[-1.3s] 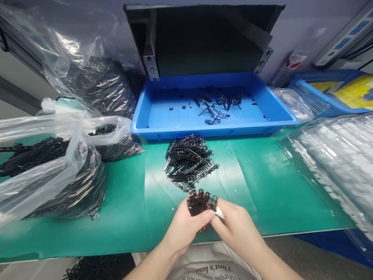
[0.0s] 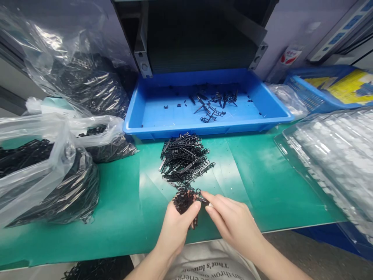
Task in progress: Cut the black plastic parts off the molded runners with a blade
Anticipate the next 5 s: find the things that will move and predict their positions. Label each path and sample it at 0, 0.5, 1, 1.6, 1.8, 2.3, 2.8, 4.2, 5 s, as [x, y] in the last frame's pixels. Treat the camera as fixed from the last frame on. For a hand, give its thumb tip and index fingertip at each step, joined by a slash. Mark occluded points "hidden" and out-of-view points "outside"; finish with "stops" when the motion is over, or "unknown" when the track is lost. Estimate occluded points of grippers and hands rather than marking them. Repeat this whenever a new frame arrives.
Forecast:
white-handled blade: hidden [229, 165] [232, 213] [211, 208] [210, 209] [207, 180] [204, 159] hidden hidden
bunch of black plastic parts: [185, 201] [175, 196] [194, 209] [186, 201] [186, 201] [185, 200] [168, 196] [184, 200] [183, 201]
black plastic strip: [202, 170] [210, 169] hidden hidden hidden hidden hidden hidden hidden
left hand: [199, 198]/[196, 205] [189, 194]/[187, 189] [206, 203]/[205, 203] [201, 201]/[198, 212] [201, 202]/[199, 212] [201, 200]/[195, 213] [183, 193]/[179, 194] [200, 200]/[200, 207] [198, 201]/[199, 208]
right hand: [209, 201]/[201, 190] [222, 166]/[220, 168] [219, 198]/[208, 202] [210, 209]/[195, 198] [210, 209]/[195, 198] [208, 207]/[196, 196] [199, 160]/[198, 154] [208, 204]/[197, 193] [209, 204]/[196, 194]

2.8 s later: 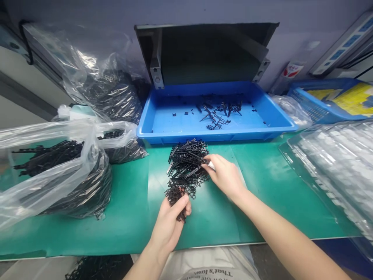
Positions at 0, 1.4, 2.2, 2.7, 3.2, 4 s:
white-handled blade: [210, 164] hidden hidden hidden [222, 204] [223, 205]
bunch of black plastic parts: [176, 197] [191, 203] [190, 204] [113, 195] hidden hidden
left hand: [190, 195]/[186, 196] [206, 203]/[206, 211] [204, 204]/[204, 212] [141, 178]/[120, 180] [154, 174]/[157, 167] [205, 219]/[203, 212]
right hand: [206, 165]/[204, 160] [214, 207]/[203, 197] [215, 208]/[202, 198] unknown

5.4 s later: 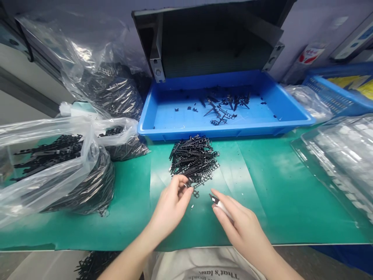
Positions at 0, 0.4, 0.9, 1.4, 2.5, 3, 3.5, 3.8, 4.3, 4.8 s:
white-handled blade: [221, 205] [234, 200] [226, 199] [213, 210] [222, 203] [229, 194] [229, 193] [231, 190] [218, 205] [214, 212]
bunch of black plastic parts: [185, 187] [186, 190] [191, 204] [190, 207] [189, 177] [194, 204] [192, 190] [196, 194] [193, 204] [194, 207]
left hand: [192, 184]/[189, 183] [194, 194]/[191, 197] [206, 205]/[204, 200] [206, 205]/[202, 203] [187, 177]/[189, 174] [191, 197]/[197, 198] [182, 185]/[193, 180] [193, 196]/[200, 196] [207, 205]/[202, 200] [206, 208]/[202, 203]
right hand: [217, 207]/[208, 191] [219, 195]/[212, 184] [217, 198]/[206, 190] [213, 212]/[199, 197] [215, 200]/[209, 185] [213, 183]/[208, 177] [213, 181]/[210, 178] [215, 180]/[215, 180] [218, 208]/[204, 190] [215, 214]/[202, 197]

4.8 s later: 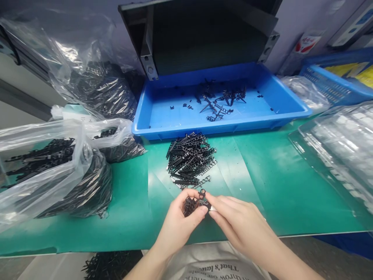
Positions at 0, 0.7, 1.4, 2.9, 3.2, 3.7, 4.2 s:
white-handled blade: [212, 208] [209, 199] [218, 194] [214, 178] [225, 189] [231, 197] [223, 193]
bunch of black plastic parts: [192, 205] [180, 201] [185, 203] [171, 195] [188, 200] stops
black plastic strip: [203, 181] [203, 181] [203, 181] [199, 184] [206, 193] [208, 196] [204, 198]
left hand: [204, 205]/[200, 200] [191, 196]/[188, 195] [199, 204]/[202, 205] [182, 189]/[183, 190] [198, 197]/[195, 200] [196, 196]/[198, 199] [205, 203]/[204, 200]
right hand: [213, 210]/[199, 194] [205, 197]/[200, 182] [205, 195]/[205, 202] [213, 181]/[207, 175] [215, 185]/[214, 192] [222, 198]/[218, 199] [214, 195]/[205, 186]

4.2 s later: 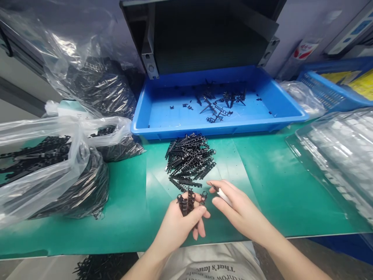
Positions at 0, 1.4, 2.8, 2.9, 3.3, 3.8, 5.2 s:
white-handled blade: [223, 195] [208, 190] [208, 207] [208, 207] [204, 208] [202, 194] [205, 209]
bunch of black plastic parts: [187, 203] [164, 200] [184, 202] [184, 203] [182, 204] [153, 200] [180, 203]
left hand: [204, 205]/[203, 202] [179, 194]/[176, 205] [200, 202]/[201, 214] [200, 203]/[199, 213] [199, 202]/[193, 217] [168, 191]/[169, 209] [197, 203]/[195, 200]
right hand: [213, 197]/[204, 187] [201, 192]/[199, 182] [209, 208]/[197, 198] [209, 207]/[197, 198] [205, 207]/[194, 197] [195, 198]/[196, 191] [206, 209]/[194, 196]

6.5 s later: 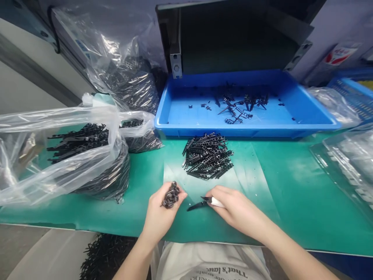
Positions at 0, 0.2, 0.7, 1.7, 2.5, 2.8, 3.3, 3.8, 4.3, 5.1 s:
white-handled blade: [216, 202] [227, 202] [220, 207] [212, 200] [232, 196] [236, 196] [225, 202] [223, 203] [225, 179] [232, 187]
bunch of black plastic parts: [171, 195] [193, 202] [194, 197] [186, 198] [186, 190] [202, 198] [200, 194] [199, 196] [190, 192] [203, 196]
black plastic strip: [198, 205] [210, 207] [212, 198] [204, 195] hidden hidden hidden hidden hidden hidden
left hand: [185, 193]/[183, 194] [208, 212]/[206, 208] [209, 200]/[210, 202] [205, 196]/[200, 197] [203, 195]/[198, 194] [217, 206]/[214, 199] [217, 196]/[215, 198] [214, 197]/[213, 203] [208, 192]/[205, 194] [221, 201]/[218, 202]
right hand: [211, 203]/[207, 202] [213, 198]/[213, 208] [220, 208]/[207, 198] [214, 196]/[206, 185] [222, 193]/[214, 194] [219, 192]/[218, 199] [226, 202]/[212, 192] [226, 201]/[213, 190] [218, 179]/[215, 169] [219, 187]/[215, 189]

